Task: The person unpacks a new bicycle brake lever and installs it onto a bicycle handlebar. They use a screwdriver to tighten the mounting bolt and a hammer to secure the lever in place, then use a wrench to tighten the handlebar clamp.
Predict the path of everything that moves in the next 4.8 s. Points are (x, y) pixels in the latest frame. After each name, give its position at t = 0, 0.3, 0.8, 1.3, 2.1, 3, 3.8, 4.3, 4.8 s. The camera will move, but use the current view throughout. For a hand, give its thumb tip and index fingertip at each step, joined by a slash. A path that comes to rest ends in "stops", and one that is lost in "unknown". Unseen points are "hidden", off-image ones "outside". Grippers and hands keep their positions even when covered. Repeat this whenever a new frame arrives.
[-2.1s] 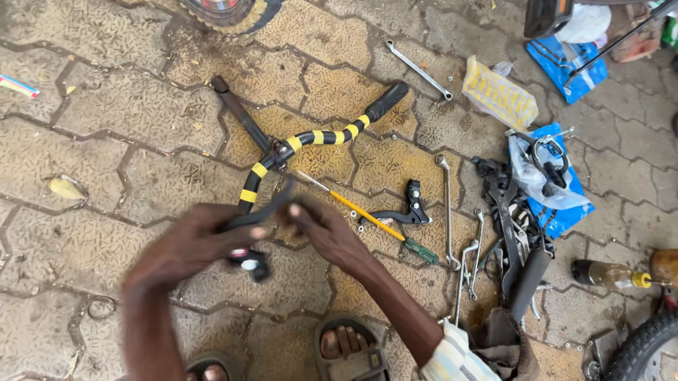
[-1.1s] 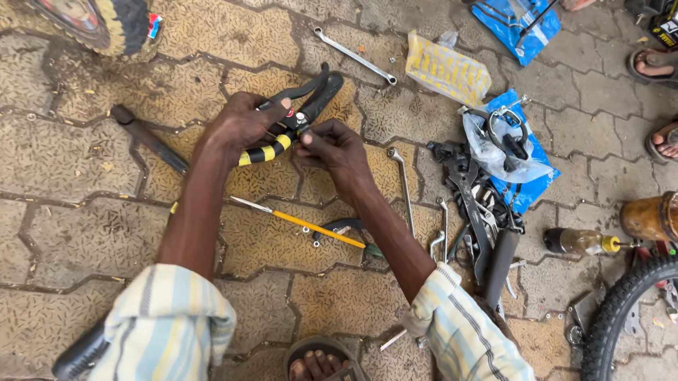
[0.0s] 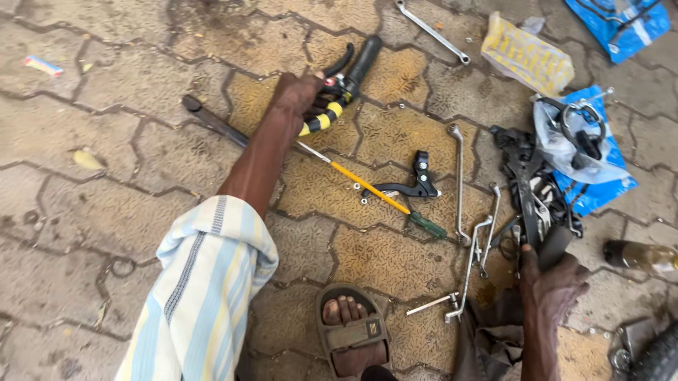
black and yellow striped handlebar: (302, 129) (311, 133) (290, 163) (312, 137) (315, 143) (307, 139) (316, 136) (314, 138) (308, 139)
black brake lever: (334, 76) (338, 81) (342, 89) (343, 70) (342, 79) (334, 75) (329, 71) stops
hammer with dark handle: (553, 250) (578, 262) hidden hidden (482, 161) (433, 128) (411, 125) (383, 120) (390, 118)
left hand: (322, 75)/(330, 85) (322, 81)/(330, 93) (341, 84)/(344, 100) (343, 73)/(333, 82) (339, 84)/(330, 109) (337, 81)/(332, 92) (335, 77)/(324, 97) (330, 75)/(325, 93) (332, 78)/(312, 80)
right hand: (524, 250)/(563, 261) (539, 253)/(569, 254) (529, 261)/(526, 248) (512, 279)/(522, 258) (449, 167)/(470, 151) (418, 137)/(428, 131) (388, 126)/(401, 121) (390, 126)/(391, 128) (381, 126)/(395, 115)

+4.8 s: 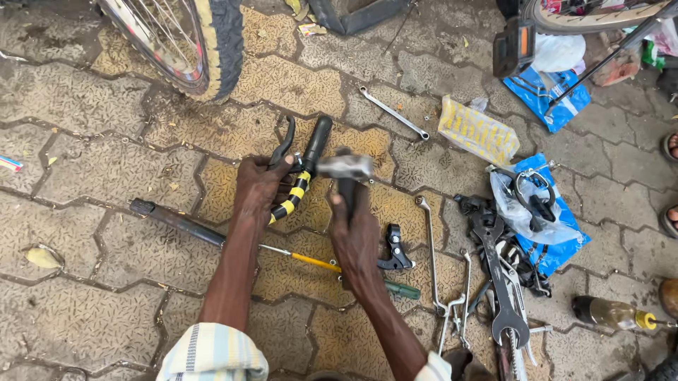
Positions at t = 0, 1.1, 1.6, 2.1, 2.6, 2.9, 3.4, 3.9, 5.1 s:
black and yellow striped handlebar: (270, 219) (250, 238) (251, 235) (250, 236) (252, 237) (252, 236) (252, 238) (251, 238) (303, 182)
black brake lever: (283, 153) (273, 153) (274, 146) (272, 145) (276, 145) (278, 143) (274, 147) (275, 145) (334, 174)
hammer with dark handle: (347, 192) (345, 187) (414, 222) (434, 229) stops
left hand: (291, 159)/(273, 160) (282, 162)/(270, 159) (285, 157)/(279, 156) (282, 157)/(276, 156) (285, 157)/(276, 157) (287, 159)/(278, 156) (286, 157)/(277, 157) (286, 159)/(277, 156) (335, 206)/(310, 163)
right hand: (340, 200)/(352, 188) (341, 193)/(350, 181) (407, 223)/(412, 219) (296, 163)/(296, 158) (303, 164)/(301, 160) (305, 158)/(302, 160) (303, 165)/(299, 164) (307, 164)/(302, 158) (329, 185)/(322, 175)

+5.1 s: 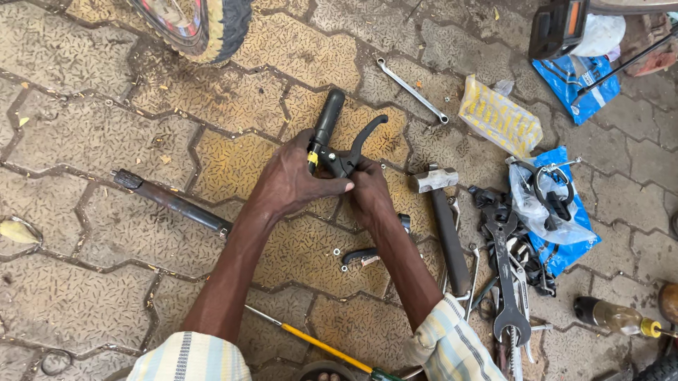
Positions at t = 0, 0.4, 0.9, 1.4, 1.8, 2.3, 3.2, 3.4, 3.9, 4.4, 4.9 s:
black and yellow striped handlebar: (312, 161) (313, 162) (276, 200) (250, 218) (288, 200) (253, 247) (413, 236) (417, 158) (417, 149) (397, 112) (341, 108)
black brake lever: (347, 156) (349, 153) (343, 165) (336, 169) (343, 176) (421, 145) hidden (300, 137) (321, 148) (317, 150) (285, 212)
left hand: (348, 193)/(322, 141) (347, 186)/(319, 149) (323, 144)/(311, 145) (323, 158)/(314, 149) (331, 172)/(323, 151) (399, 149)/(400, 107) unknown
right hand: (339, 166)/(333, 154) (336, 166)/(334, 153) (355, 162)/(348, 159) (347, 181)/(353, 165) (352, 182)/(359, 169) (443, 141)/(436, 116) (448, 191)/(439, 175) (432, 115)/(425, 83) (424, 151)/(447, 127) (394, 105)/(391, 89) (400, 199)/(407, 180)

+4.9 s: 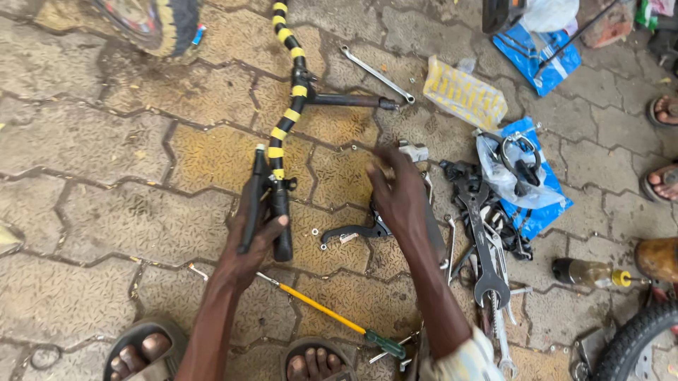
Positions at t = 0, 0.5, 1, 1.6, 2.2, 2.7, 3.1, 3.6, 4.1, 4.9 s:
black and yellow striped handlebar: (301, 83) (304, 89) (303, 89) (304, 87) (289, 93) (296, 91) (305, 98) (309, 100) (288, 95) (303, 108)
black brake lever: (257, 188) (250, 188) (255, 186) (255, 191) (250, 198) (254, 196) (256, 199) (268, 199) (256, 201) (252, 205)
hammer with dark handle: (428, 201) (417, 192) (361, 207) (321, 213) (299, 228) (337, 226) (321, 231) (364, 220) (366, 222) (333, 244)
left hand: (290, 221)/(262, 174) (267, 177)/(258, 176) (276, 188)/(266, 182) (263, 176)/(267, 181) (261, 183)/(267, 182) (256, 180)/(263, 187) (260, 185)/(267, 188) (264, 182)/(274, 188) (253, 184)/(258, 187) (250, 178)/(256, 189)
right hand: (369, 167)/(375, 150) (403, 208)/(427, 191) (343, 231)/(357, 213) (314, 237)/(330, 216) (295, 253)/(307, 239) (323, 251)/(334, 240) (322, 247)/(331, 242) (341, 247)/(356, 237) (344, 250)/(361, 236) (325, 271)/(340, 256)

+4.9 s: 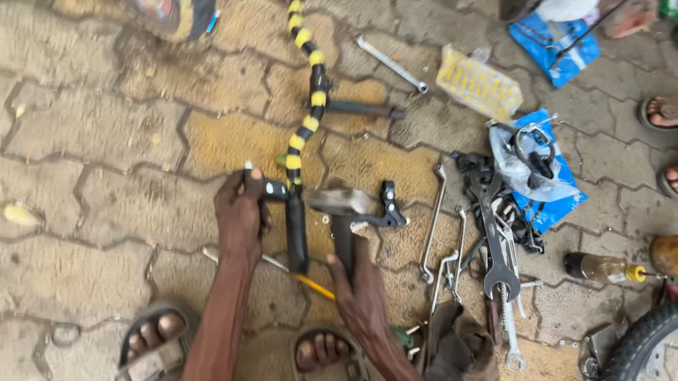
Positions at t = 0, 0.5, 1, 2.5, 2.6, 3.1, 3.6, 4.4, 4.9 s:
black and yellow striped handlebar: (319, 90) (321, 82) (317, 86) (324, 96) (334, 89) (331, 99) (335, 82) (357, 104) (353, 98)
black brake lever: (262, 187) (266, 177) (265, 181) (272, 180) (275, 174) (275, 180) (269, 166) (296, 176) (286, 168)
hammer with dark handle: (341, 231) (333, 215) (443, 237) (365, 207) (420, 200) (359, 216) (328, 206) (348, 217) (383, 201)
left hand: (261, 160)/(266, 171) (268, 165)/(269, 165) (262, 160)/(269, 169) (269, 150)/(273, 159) (269, 147)/(278, 160) (270, 147)/(274, 161) (270, 149)/(281, 160) (286, 146)/(292, 163) (281, 146)/(286, 156)
right hand: (333, 257)/(347, 243) (326, 252)/(340, 239) (382, 245)/(388, 229) (357, 228)/(362, 222) (379, 227)/(384, 223) (346, 234)/(359, 224) (330, 240)/(341, 225) (350, 234)/(363, 221) (372, 225)/(384, 210)

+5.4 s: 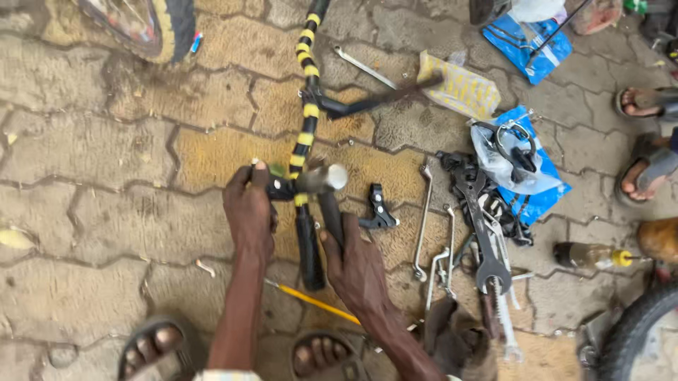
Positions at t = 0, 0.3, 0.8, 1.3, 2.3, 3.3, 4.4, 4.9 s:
black and yellow striped handlebar: (311, 99) (331, 104) (337, 103) (334, 105) (338, 108) (333, 105) (339, 96) (349, 71)
black brake lever: (271, 186) (274, 178) (277, 176) (273, 180) (278, 181) (261, 156) (279, 154) (287, 136)
hammer with dark handle: (329, 211) (374, 204) (425, 210) (419, 218) stops
left hand: (268, 153)/(275, 164) (264, 156)/(272, 165) (283, 161)/(283, 183) (285, 168)/(285, 171) (291, 166)/(288, 175) (278, 155)/(265, 171) (295, 145)/(291, 161) (304, 130)/(303, 137)
right hand: (328, 232)/(341, 225) (370, 221)/(370, 215) (413, 208)/(423, 198) (306, 195)/(309, 187) (311, 194)/(313, 186) (326, 232)/(322, 224) (284, 239)/(274, 232) (288, 205)/(285, 199)

